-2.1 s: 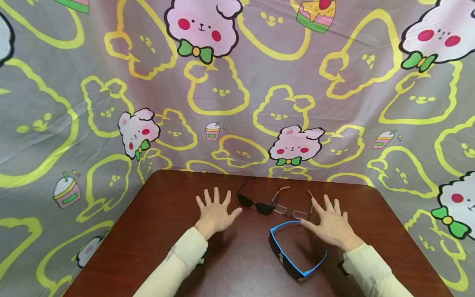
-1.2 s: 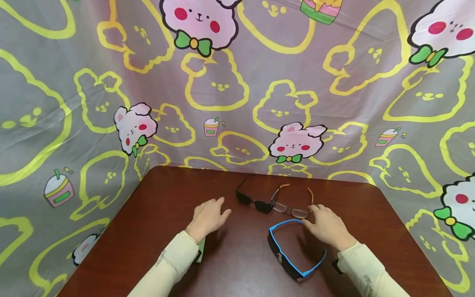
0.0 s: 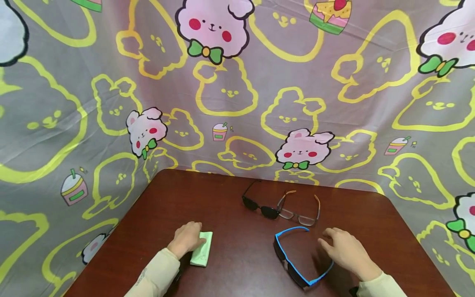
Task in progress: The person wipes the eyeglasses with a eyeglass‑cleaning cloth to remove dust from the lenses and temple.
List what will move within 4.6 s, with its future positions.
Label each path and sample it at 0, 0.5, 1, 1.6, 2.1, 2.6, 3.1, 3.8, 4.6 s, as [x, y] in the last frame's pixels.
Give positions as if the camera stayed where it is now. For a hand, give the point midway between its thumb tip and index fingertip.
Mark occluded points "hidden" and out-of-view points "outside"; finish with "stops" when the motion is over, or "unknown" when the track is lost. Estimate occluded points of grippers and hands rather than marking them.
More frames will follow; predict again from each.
blue-framed sunglasses: [289, 263] [289, 263] [289, 263] [289, 263] [289, 263] [289, 261] [288, 259] [295, 230] [295, 220]
light green cleaning cloth: [202, 249] [202, 249] [202, 249] [209, 243] [211, 239] [212, 239] [213, 240] [221, 231] [228, 225]
left hand: [203, 237] [203, 238] [204, 238] [212, 234] [214, 230] [216, 230] [219, 231] [222, 226] [229, 218]
right hand: [321, 240] [323, 245] [318, 251] [312, 270] [310, 287] [312, 286] [307, 276] [319, 247] [320, 236]

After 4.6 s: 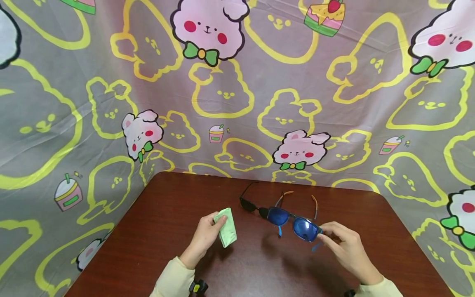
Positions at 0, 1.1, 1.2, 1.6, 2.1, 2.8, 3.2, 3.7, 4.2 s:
blue-framed sunglasses: [292, 220] [276, 227] [275, 226] [271, 224] [273, 220] stops
light green cleaning cloth: [226, 227] [240, 222] [240, 222] [242, 215] [250, 212] [252, 217] [252, 217] [255, 220] [257, 222]
left hand: [227, 220] [242, 215] [242, 213] [246, 212] [249, 213] [251, 220] [252, 223] [256, 227] [261, 230]
right hand: [318, 236] [304, 233] [302, 234] [299, 235] [298, 234] stops

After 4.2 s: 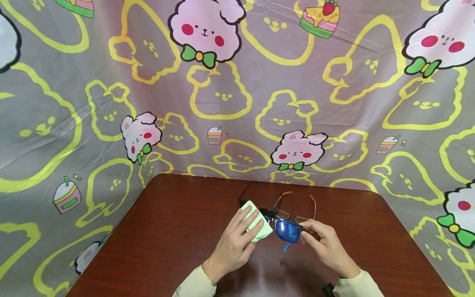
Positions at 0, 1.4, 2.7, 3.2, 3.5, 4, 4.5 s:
blue-framed sunglasses: [274, 222] [283, 230] [290, 237] [293, 240] [292, 239] [293, 238] [288, 238]
light green cleaning cloth: [255, 222] [271, 232] [279, 239] [281, 244] [282, 244] [283, 246] [277, 247]
left hand: [260, 230] [274, 240] [281, 248] [284, 252] [284, 254] [285, 256] [279, 257]
right hand: [299, 231] [297, 235] [296, 236] stops

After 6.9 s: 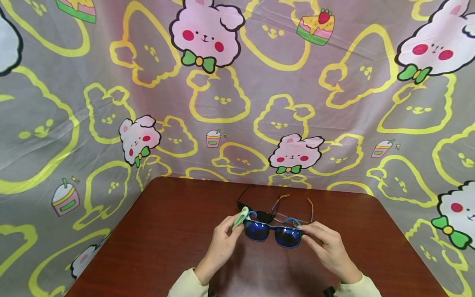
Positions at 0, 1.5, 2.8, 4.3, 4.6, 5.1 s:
right hand: [299, 233] [301, 233] [299, 236] [288, 243] stops

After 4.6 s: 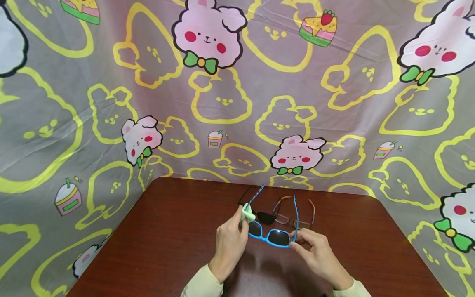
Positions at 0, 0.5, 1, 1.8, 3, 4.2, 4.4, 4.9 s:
blue-framed sunglasses: [265, 235] [266, 235] [265, 239] [265, 244] [266, 245] [273, 231] stops
light green cleaning cloth: [247, 213] [248, 213] [247, 212] [249, 210] [244, 208] [248, 222] [250, 226] [254, 230]
left hand: [244, 212] [245, 212] [244, 211] [244, 210] [240, 205] [244, 222] [249, 226] [253, 233]
right hand: [290, 243] [290, 242] [288, 243] [287, 247] [286, 250] [296, 235] stops

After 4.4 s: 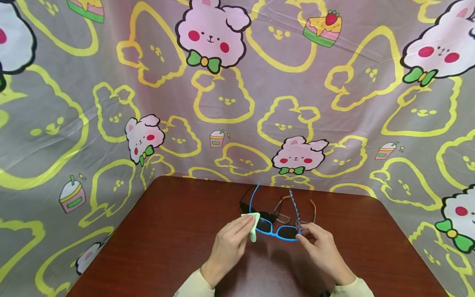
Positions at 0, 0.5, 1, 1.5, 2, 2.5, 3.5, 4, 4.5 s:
light green cleaning cloth: [253, 225] [256, 229] [256, 229] [257, 229] [262, 233] [260, 233] [263, 235] [264, 232] [266, 233]
left hand: [252, 225] [256, 232] [257, 235] [258, 235] [262, 237] [259, 236] [263, 238] stops

